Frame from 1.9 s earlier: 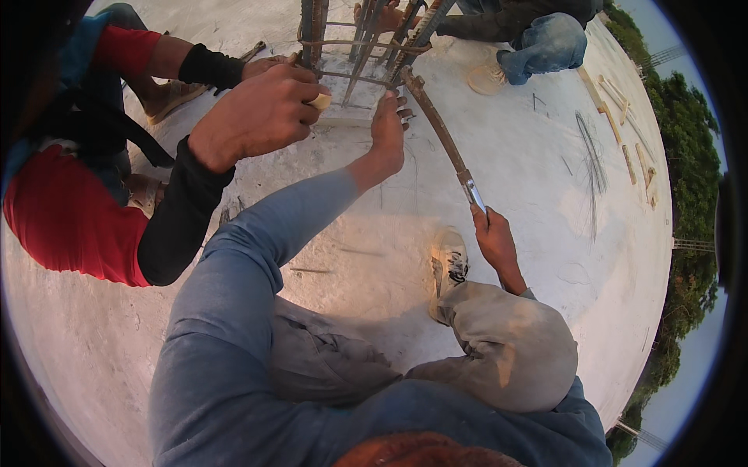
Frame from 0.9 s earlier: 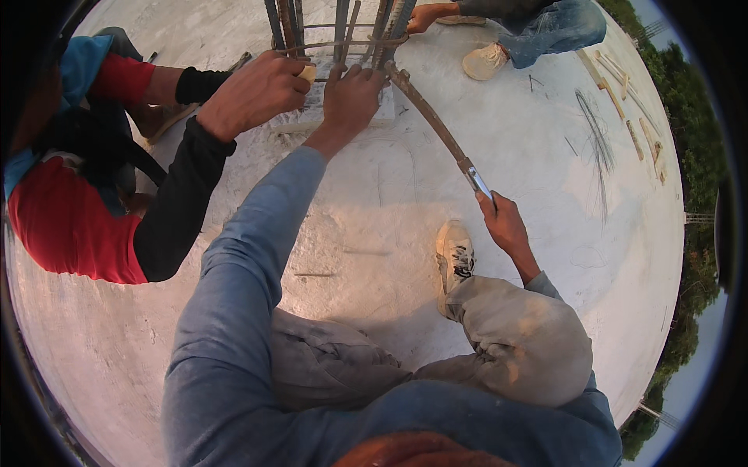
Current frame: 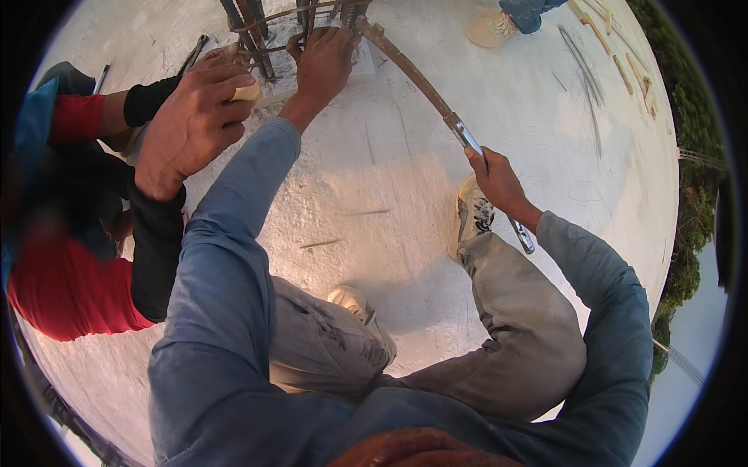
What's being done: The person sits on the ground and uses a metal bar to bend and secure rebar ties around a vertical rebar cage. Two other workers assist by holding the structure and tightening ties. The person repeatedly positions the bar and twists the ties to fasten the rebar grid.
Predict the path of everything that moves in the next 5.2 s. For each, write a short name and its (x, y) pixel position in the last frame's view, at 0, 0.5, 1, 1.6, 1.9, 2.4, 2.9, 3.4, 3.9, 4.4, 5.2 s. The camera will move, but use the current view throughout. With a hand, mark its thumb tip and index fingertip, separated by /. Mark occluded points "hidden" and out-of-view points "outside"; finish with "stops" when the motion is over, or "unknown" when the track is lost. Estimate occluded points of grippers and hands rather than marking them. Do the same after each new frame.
rebar bending bar with chrome handle: (462, 133) (454, 128) (458, 142) (419, 168) (392, 172) (411, 162) (428, 164) (446, 148) (429, 159) (373, 176) (324, 175)
left hand: (354, 42)/(350, 38) (455, 86)/(443, 106) (447, 99)/(450, 110) (425, 118)/(421, 131) (407, 122)/(396, 135) (414, 111)/(409, 122) (420, 111)/(418, 118) (438, 103)/(436, 113) (425, 114)/(422, 122) (391, 127)/(381, 137) (359, 135)/(339, 143)
right hand: (468, 152)/(480, 171) (462, 149)/(473, 166) (482, 205)/(492, 210) (421, 236)/(438, 248) (384, 244)/(399, 258) (412, 232)/(428, 240) (436, 226)/(453, 233) (461, 216)/(470, 209) (430, 227)/(448, 232) (359, 248)/(373, 258) (299, 242)/(306, 261)

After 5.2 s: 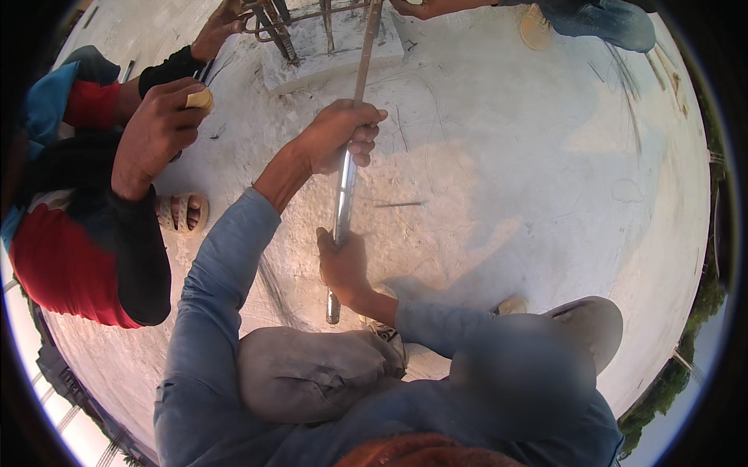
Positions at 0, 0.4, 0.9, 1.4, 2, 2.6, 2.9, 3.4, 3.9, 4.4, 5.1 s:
rebar bending bar with chrome handle: (349, 158) (397, 162) (412, 167) (402, 154) (381, 160) (346, 171) (313, 163) (337, 159) (364, 168) (319, 163) (376, 151)
left hand: (387, 112)/(364, 120) (396, 84)/(400, 88) (400, 80)/(404, 82) (397, 90)/(401, 92) (379, 85)/(381, 86) (360, 92)/(369, 93) (337, 86)/(353, 89) (355, 84)/(363, 85) (367, 93)/(373, 94) (332, 95)/(342, 95) (254, 56)/(272, 54)
right hand: (321, 233)/(329, 254) (374, 237)/(390, 248) (407, 245)/(415, 258) (392, 234)/(400, 244) (362, 236)/(370, 246) (311, 242)/(324, 263) (267, 227)/(275, 249) (303, 234)/(314, 243) (337, 249)/(347, 255) (282, 233)/(286, 249) (353, 243)/(368, 249)

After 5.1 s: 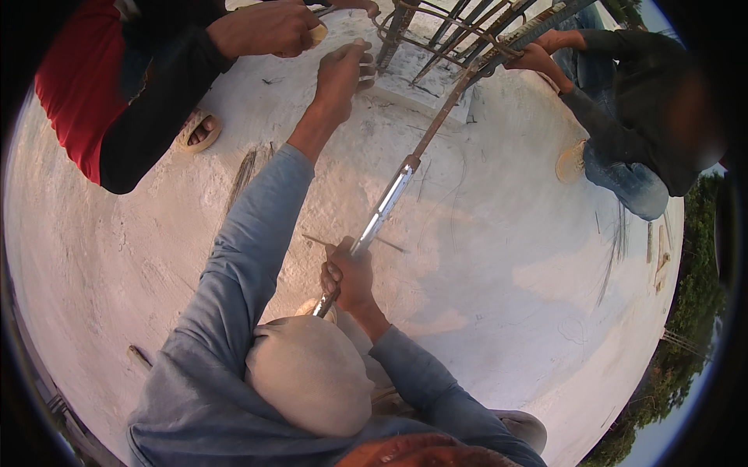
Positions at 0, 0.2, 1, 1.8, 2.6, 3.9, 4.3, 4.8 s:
rebar bending bar with chrome handle: (400, 183) (419, 193) (424, 200) (331, 146) (278, 118) (267, 80) (266, 68) (255, 51)
left hand: (364, 42)/(374, 51) (373, 20)/(374, 26) (367, 60)/(389, 64) (345, 80)/(346, 76) (317, 78)/(319, 72) (312, 50)/(309, 48) (318, 38)/(317, 36) (306, 30)/(314, 32)
right hand: (331, 249)/(342, 261) (363, 261)/(375, 274) (410, 297)/(430, 300) (302, 217)/(309, 230) (398, 35)/(396, 29) outside outside outside

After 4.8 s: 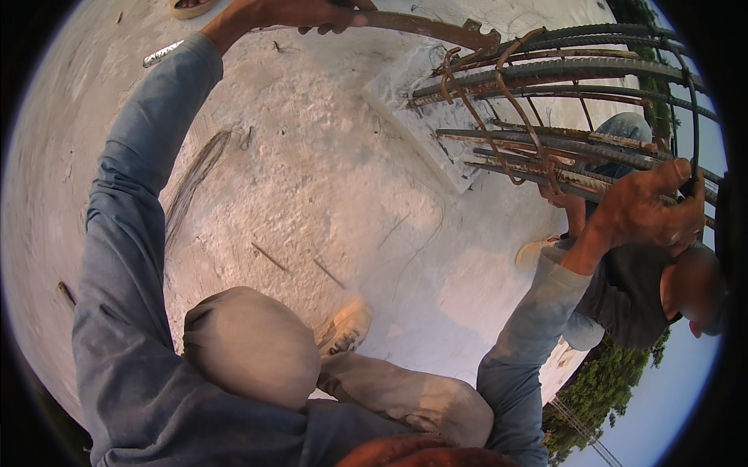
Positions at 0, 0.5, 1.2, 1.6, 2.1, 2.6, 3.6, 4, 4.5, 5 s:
rebar bending bar with chrome handle: (280, 14) (342, 7) (281, 27) (283, 45) (286, 63) (246, 78) (303, 26) (404, 31) (406, 28) (302, 14)
left hand: (360, 20)/(366, 23) (375, 2)/(373, 7) (358, 21)/(364, 19) (353, 38)/(356, 29) (355, 50)/(347, 46) (323, 79)/(326, 56) (366, 39)/(369, 25) (374, 16)/(375, 5) (384, 13)/(375, 3) (381, 31)/(375, 21)
right hand: (677, 153)/(687, 170) (673, 146)/(690, 175) (625, 189)/(635, 174) (492, 122)/(482, 107) (496, 125)/(474, 110) (381, 142)/(371, 135) (554, 91)/(561, 99) (549, 90)/(548, 103) (544, 89)/(545, 104) (552, 108)/(554, 102)

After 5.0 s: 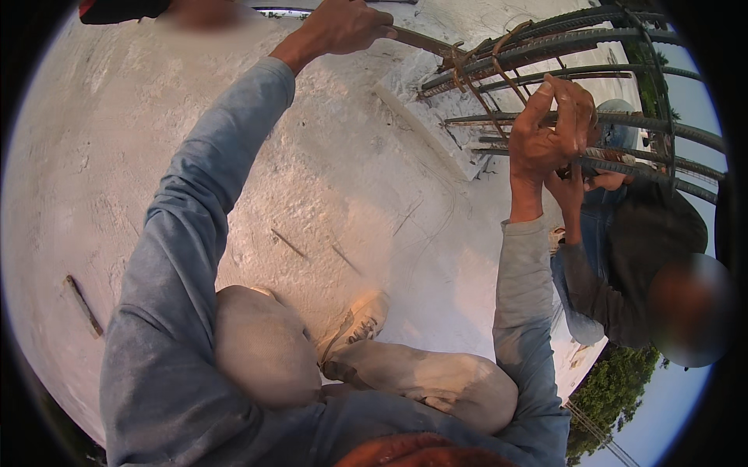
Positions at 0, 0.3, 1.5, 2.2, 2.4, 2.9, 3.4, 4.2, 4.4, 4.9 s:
rebar bending bar with chrome handle: (321, 16) (324, 22) (306, 40) (314, 9) (310, 11) (312, 23) (302, 38) (283, 171) (315, 180) (368, 212)
left hand: (392, 32)/(385, 23) (400, 31)/(395, 23) (177, 83)/(170, 74) (172, 11)/outside (163, 7)/outside (139, 30)/(136, 20) (105, 73)/(98, 59) (163, 338)/(157, 314) (223, 340)/(202, 331) (305, 373)/(293, 375)
right hand: (542, 81)/(543, 77) (288, 38)/(292, 31) (224, 63)/(227, 64) (260, 8)/(263, 11) (254, 6)/(256, 9) (239, 22)/(243, 25) (227, 46)/(228, 46) (250, 181)/(254, 173) (262, 213)/(279, 214) (312, 253)/(321, 254)

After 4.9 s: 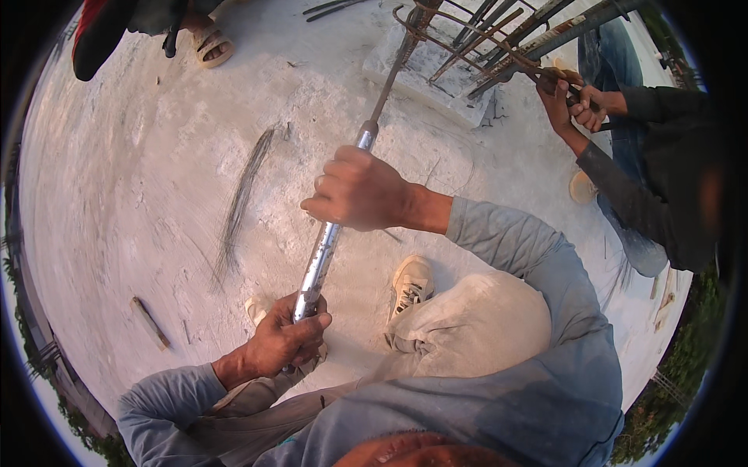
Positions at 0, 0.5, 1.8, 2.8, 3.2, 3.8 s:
rebar bending bar with chrome handle: (359, 154) (406, 174) (451, 183) (237, 92) (260, 88) (250, 60)
left hand: (327, 319)/(317, 323) (423, 325)/(414, 333) (495, 359)/(477, 353) (149, 222)/(137, 208) (177, 193)/(169, 177) (166, 125)/(166, 112)
right hand: (323, 203)/(331, 203) (423, 222)/(428, 171) (435, 205)/(442, 214) (283, 40)/(271, 52) (297, 45)/(290, 53) (289, 48)/(286, 67)

